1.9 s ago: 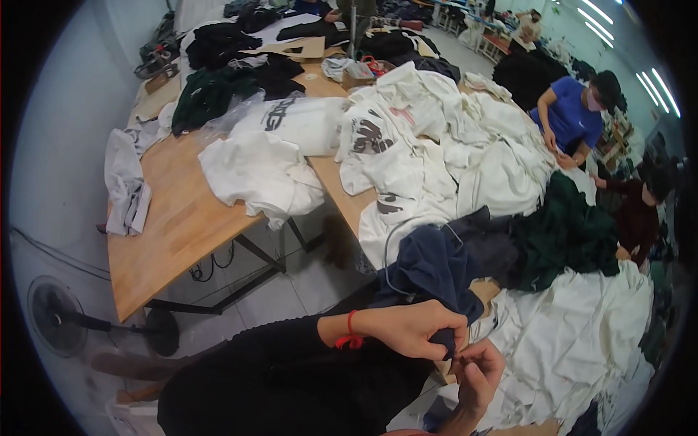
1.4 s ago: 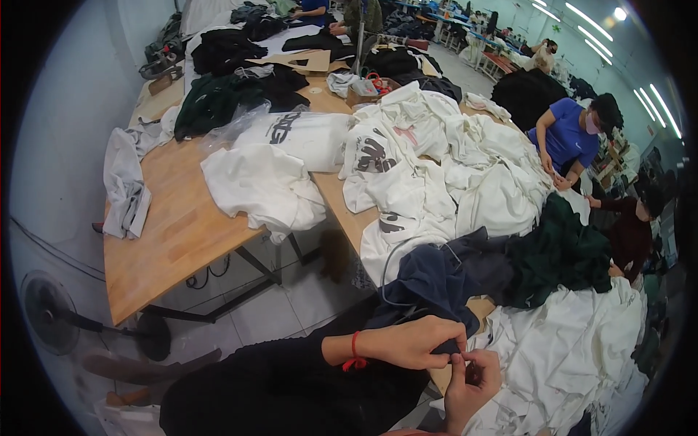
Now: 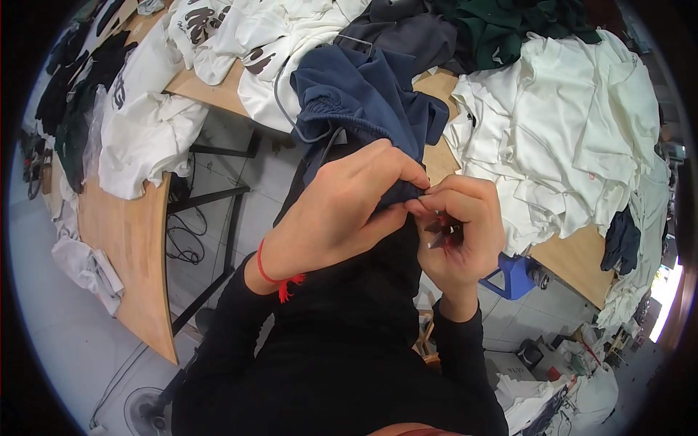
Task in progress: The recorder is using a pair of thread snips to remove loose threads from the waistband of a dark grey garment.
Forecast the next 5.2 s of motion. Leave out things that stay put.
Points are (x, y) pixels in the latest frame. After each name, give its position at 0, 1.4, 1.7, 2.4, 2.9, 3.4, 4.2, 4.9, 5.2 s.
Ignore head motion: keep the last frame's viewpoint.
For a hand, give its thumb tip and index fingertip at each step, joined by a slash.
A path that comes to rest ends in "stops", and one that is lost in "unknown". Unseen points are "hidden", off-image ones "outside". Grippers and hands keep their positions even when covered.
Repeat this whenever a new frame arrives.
red-handled thread snips: (445, 229) (484, 206) (433, 201) (421, 200) (415, 194) (417, 195) (453, 233) (445, 230) (441, 235)
left hand: (398, 206)/(417, 181) (383, 195)/(401, 177) (378, 197)/(397, 182) (385, 202)/(403, 183) (388, 201)/(404, 181) (388, 198)/(405, 177) (391, 198)/(405, 162) (398, 208)/(388, 148) (396, 206)/(389, 144)
right hand: (412, 204)/(431, 198) (455, 183)/(465, 186) (411, 201)/(437, 181) (404, 199)/(426, 185) (405, 196)/(425, 187) (408, 195)/(430, 185) (425, 193)/(432, 159) (423, 206)/(426, 186) (425, 210)/(427, 188)

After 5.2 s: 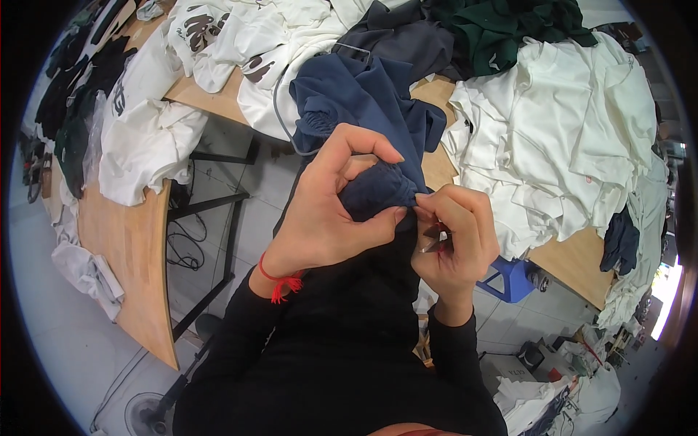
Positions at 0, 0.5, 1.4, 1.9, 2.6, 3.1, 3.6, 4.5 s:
red-handled thread snips: (441, 241) (440, 227) (443, 214) (444, 217) (449, 217) (437, 206) (445, 229) (432, 219)
left hand: (396, 213)/(389, 153) (395, 212)/(402, 163) (405, 199)/(396, 162) (402, 196)/(389, 160) (396, 191)/(382, 157) (394, 197)/(386, 165) (393, 196)/(383, 160) (392, 208)/(392, 182)
right hand: (424, 216)/(427, 195) (422, 202)/(429, 188) (421, 184)/(431, 189) (416, 186)/(427, 187) (418, 194)/(431, 193) (411, 186)/(421, 189) (414, 191)/(425, 172) (411, 196)/(420, 196)

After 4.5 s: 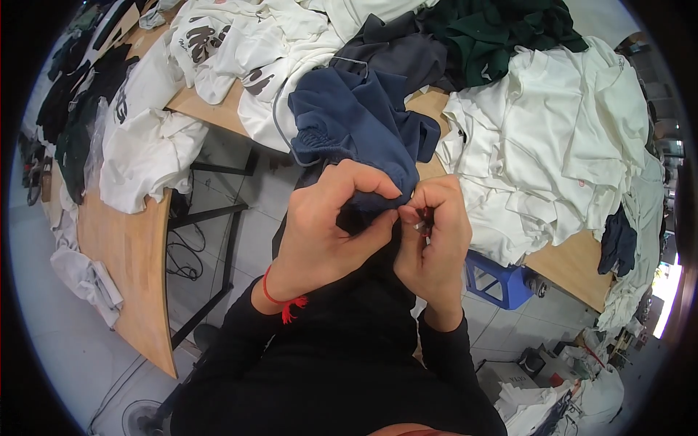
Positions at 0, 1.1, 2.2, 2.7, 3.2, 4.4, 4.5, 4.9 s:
left hand: (385, 216)/(385, 191) (383, 210)/(372, 186) (384, 208)/(370, 183) (383, 208)/(371, 182) (384, 205)/(373, 184) stops
right hand: (404, 204)/(413, 203) (395, 224)/(394, 216) (396, 217)/(393, 212) (399, 220)/(398, 214) (399, 215)/(396, 204) (404, 217)/(402, 213) stops

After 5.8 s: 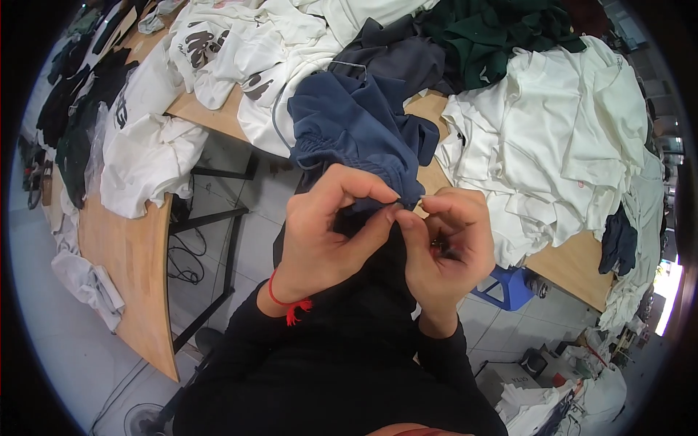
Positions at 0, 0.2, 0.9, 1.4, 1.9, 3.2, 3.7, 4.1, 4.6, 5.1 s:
red-handled thread snips: (444, 246) (442, 244) (468, 242) (438, 240) (429, 228) (421, 216) (434, 238) (484, 253) (459, 237) (422, 259)
left hand: (390, 210)/(383, 192) (393, 212)/(387, 194) (376, 202)/(362, 181) (390, 214)/(381, 194) (382, 204)/(369, 184) (385, 210)/(375, 193) (386, 211)/(376, 189) (382, 211)/(370, 188) (383, 215)/(372, 184) (384, 213)/(374, 172)
right hand: (415, 209)/(431, 203) (411, 203)/(426, 199) (442, 199)/(440, 200) (420, 201)/(427, 204) (405, 233)/(426, 204) (409, 214)/(427, 208) (394, 227)/(432, 209) (466, 209)/(461, 213) (445, 195)/(445, 200) (403, 217)/(409, 199)

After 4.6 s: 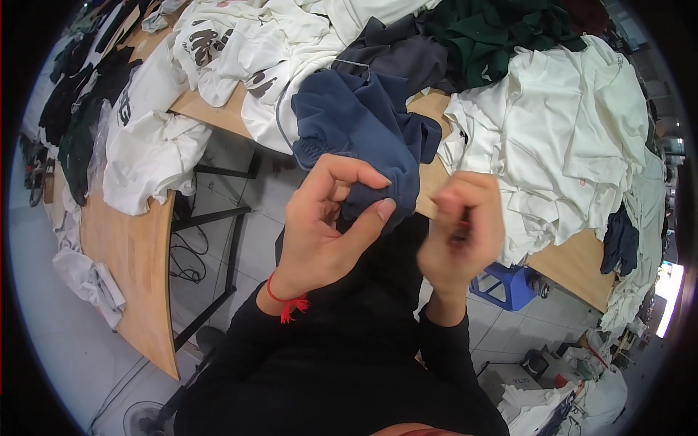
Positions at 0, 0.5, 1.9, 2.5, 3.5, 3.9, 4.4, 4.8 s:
red-handled thread snips: (461, 231) (424, 254) (440, 204) (444, 245) (435, 242) (423, 244) (439, 251) (446, 238)
left hand: (385, 209)/(373, 177) (385, 207)/(375, 166) (392, 215)/(395, 181) (392, 212)/(396, 182) (392, 213)/(402, 178) (388, 217)/(404, 184) (377, 197)/(384, 166) (381, 215)/(371, 163)
right hand: (447, 189)/(447, 194) (405, 211)/(410, 192) (400, 183)/(414, 175) (410, 208)/(423, 196) (396, 208)/(423, 202) (404, 199)/(418, 200) (422, 215)/(426, 217) (413, 207)/(418, 172)

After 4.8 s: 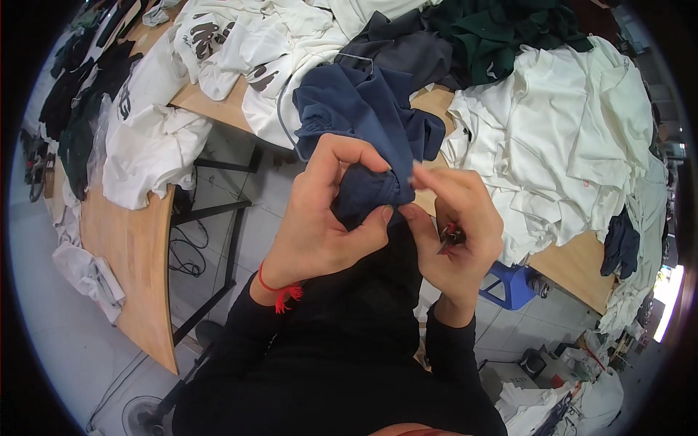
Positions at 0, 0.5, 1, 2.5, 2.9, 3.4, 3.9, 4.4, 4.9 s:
red-handled thread snips: (450, 238) (429, 241) (427, 244) (433, 224) (433, 224) (436, 226) (435, 221) (433, 218) (439, 218)
left hand: (385, 213)/(376, 159) (390, 210)/(371, 158) (388, 215)/(377, 161) (395, 207)/(379, 170) stops
right hand: (418, 204)/(424, 170) (425, 196)/(430, 189) (424, 209)/(431, 194) (411, 225)/(408, 215) (412, 225)/(407, 215) (419, 227)/(409, 212) (414, 224)/(407, 211) (416, 221)/(407, 209) (422, 221)/(413, 211)

